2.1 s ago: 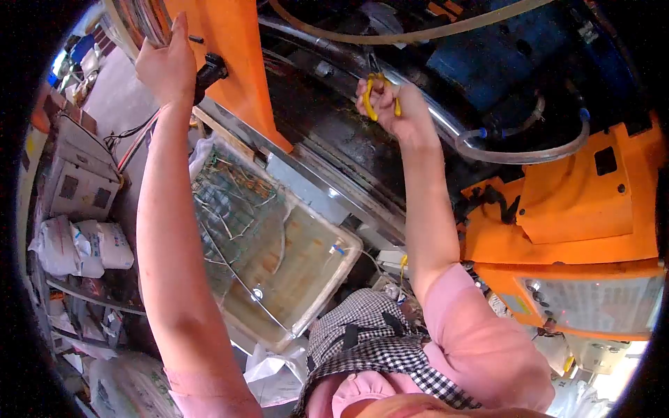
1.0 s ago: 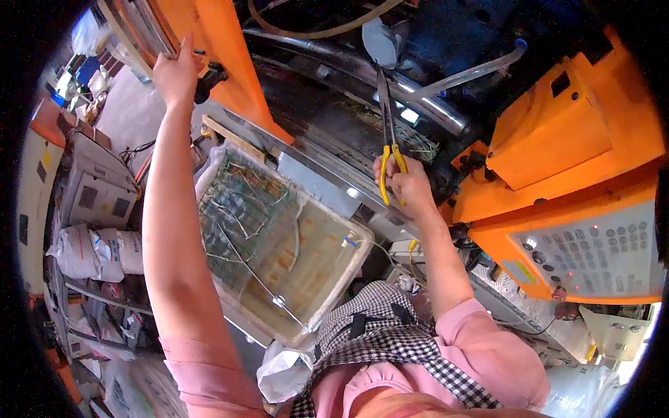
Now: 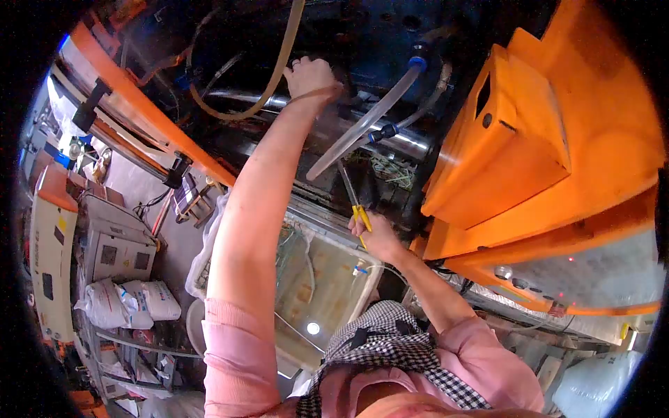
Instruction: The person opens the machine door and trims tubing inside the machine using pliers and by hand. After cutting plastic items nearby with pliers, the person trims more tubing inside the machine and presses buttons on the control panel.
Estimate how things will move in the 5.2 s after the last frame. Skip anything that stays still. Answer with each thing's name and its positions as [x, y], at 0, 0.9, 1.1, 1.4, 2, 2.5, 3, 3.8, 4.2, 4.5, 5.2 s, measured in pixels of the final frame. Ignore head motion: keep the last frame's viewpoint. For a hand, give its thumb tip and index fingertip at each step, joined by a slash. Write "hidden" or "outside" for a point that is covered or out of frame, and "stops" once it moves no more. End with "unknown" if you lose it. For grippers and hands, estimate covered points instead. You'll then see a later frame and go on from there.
yellow-handled long-nose pliers: [353, 201] [340, 180] [322, 149] [280, 165] [320, 232] [323, 302] [294, 375] [295, 413] outside outside outside
gray molded plastic piece: [339, 79] [329, 82] [323, 60] [240, 80] [257, 144] [232, 241] [225, 356] outside outside outside outside
left hand: [336, 84]/[319, 71] [293, 111]/[275, 104] [284, 165]/[273, 161] [275, 193]/[263, 189] [281, 264]/[273, 258] [287, 319]/[279, 314] [294, 396]/[287, 395] outside outside outside outside
right hand: [359, 230]/[358, 230] [348, 221]/[348, 217] [329, 188]/[324, 185] [299, 194]/[297, 195] [351, 261]/[344, 259] [353, 322]/[348, 324] [327, 385]/[324, 385] [319, 403]/[316, 404] outside outside outside

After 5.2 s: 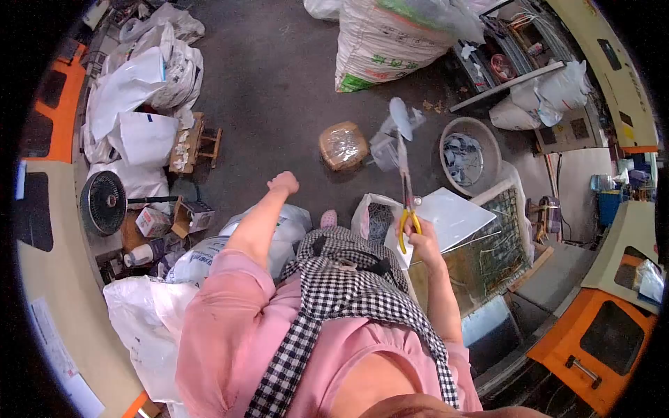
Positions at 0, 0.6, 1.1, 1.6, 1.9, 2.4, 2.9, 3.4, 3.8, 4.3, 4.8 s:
yellow-handled long-nose pliers: [407, 195] [354, 94] [286, 21] [221, 8] outside outside [154, 18] [137, 17] [145, 59] [197, 108] [233, 180]
gray molded plastic piece: [396, 127] [325, 36] outside [196, 1] outside outside hidden hidden hidden hidden hidden
left hand: [297, 183]/[289, 181] [247, 175]/[245, 176] [225, 159]/[221, 168] [205, 174]/[204, 186] [166, 125]/[167, 134] [163, 105]/[167, 106] [179, 66]/[184, 68] [191, 62]/[198, 65] [171, 48]/[168, 61] [192, 81]/[193, 83] [208, 138]/[211, 141]
right hand: [412, 242]/[413, 234] [367, 126]/[366, 120] [299, 26]/[298, 24] [232, 5]/[230, 4] outside outside [155, 10]/[154, 17] [152, 4]/[151, 10] [150, 30]/[150, 43] [182, 81]/[187, 82] [205, 155]/[208, 154]

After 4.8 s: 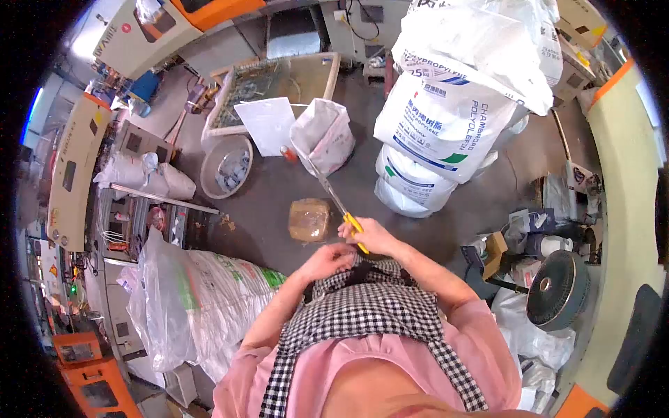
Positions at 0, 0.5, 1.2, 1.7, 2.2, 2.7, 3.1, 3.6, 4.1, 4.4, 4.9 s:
yellow-handled long-nose pliers: [339, 206] [347, 118] [370, 36] outside stops
left hand: [350, 256]/[352, 255] [321, 143]/[321, 143] [283, 92]/[283, 97] [314, 39]/[313, 42] [315, 18]/[315, 21] [271, 0]/[270, 2] outside outside outside stops
right hand: [352, 238]/[349, 237] [342, 118]/[338, 119] [355, 27]/[357, 31] outside outside outside outside outside outside stops

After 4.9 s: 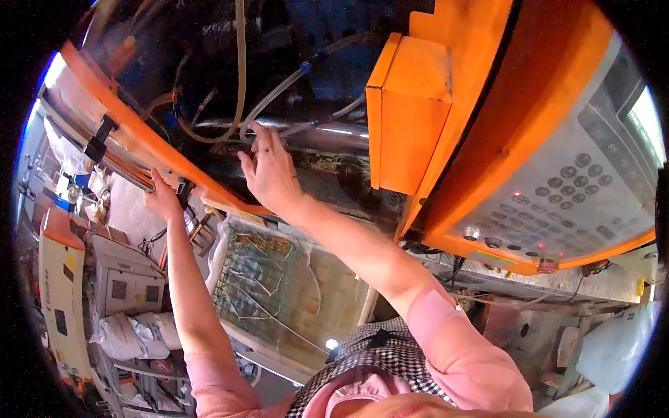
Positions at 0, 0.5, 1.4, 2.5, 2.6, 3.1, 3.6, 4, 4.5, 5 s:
yellow-handled long-nose pliers: [508, 247] [508, 247] [508, 247] [508, 247] [508, 247] [517, 276] [417, 332] [323, 245] [278, 106] [268, 70]
clear hose with blue fitting: [266, 100] [296, 114] stops
left hand: [155, 167]/[167, 184] [152, 168]/[161, 178] [203, 210]/[189, 222] [310, 354]/[300, 357] [312, 352]/[304, 358] [312, 348]/[308, 350] [290, 367]/[288, 369] [289, 376]/[288, 378] [296, 386]/[294, 390] [295, 372]/[294, 377]
right hand: [246, 153]/[256, 124] [319, 262]/[314, 236] [503, 265]/[515, 263] [528, 251]/[534, 248] [514, 259]/[523, 254] [521, 281]/[518, 283] [423, 362]/[421, 358] [330, 283]/[321, 269] [275, 139]/[270, 131] [262, 88]/[252, 78]

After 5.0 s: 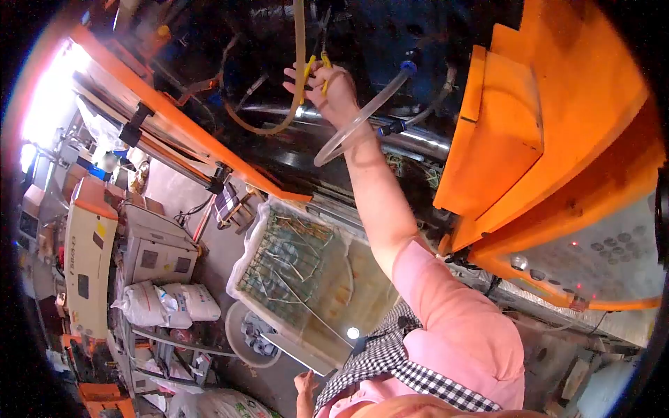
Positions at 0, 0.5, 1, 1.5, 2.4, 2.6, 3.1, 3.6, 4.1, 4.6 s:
yellow-handled long-nose pliers: [322, 56] [312, 52] [308, 55] [303, 54] [307, 48] [308, 53] [300, 64] [315, 71] [302, 80] [298, 82]
left hand: [313, 370]/[311, 374] [315, 368]/[311, 372] [313, 364]/[310, 368] [312, 364]/[310, 367] [315, 365]/[312, 369] [317, 366]/[315, 371] [321, 366]/[317, 371] [325, 365]/[323, 369] stops
right hand: [313, 78]/[302, 65] [300, 79]/[296, 65] [296, 78]/[284, 76] [290, 71]/[280, 76] [293, 63]/[287, 70] [290, 69]/[284, 75] [291, 78]/[284, 83] [304, 100]/[321, 80] [301, 106]/[316, 95] [293, 115]/[308, 96]

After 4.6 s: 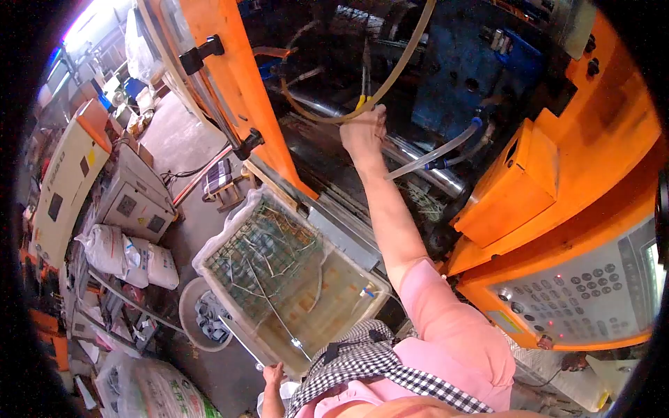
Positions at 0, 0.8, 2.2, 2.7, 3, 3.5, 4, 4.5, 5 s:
yellow-handled long-nose pliers: [366, 91] [358, 70] [369, 59] [368, 58] [367, 57] [364, 59] [365, 83] [366, 92] [375, 98]
right hand: [353, 117]/[370, 106] [343, 89]/[347, 85] [347, 63]/[348, 65] [357, 54]/[355, 58] [350, 67]/[353, 67] [346, 77]/[357, 72] [351, 106]/[370, 95] [355, 114]/[369, 106] [370, 132]/[383, 117]

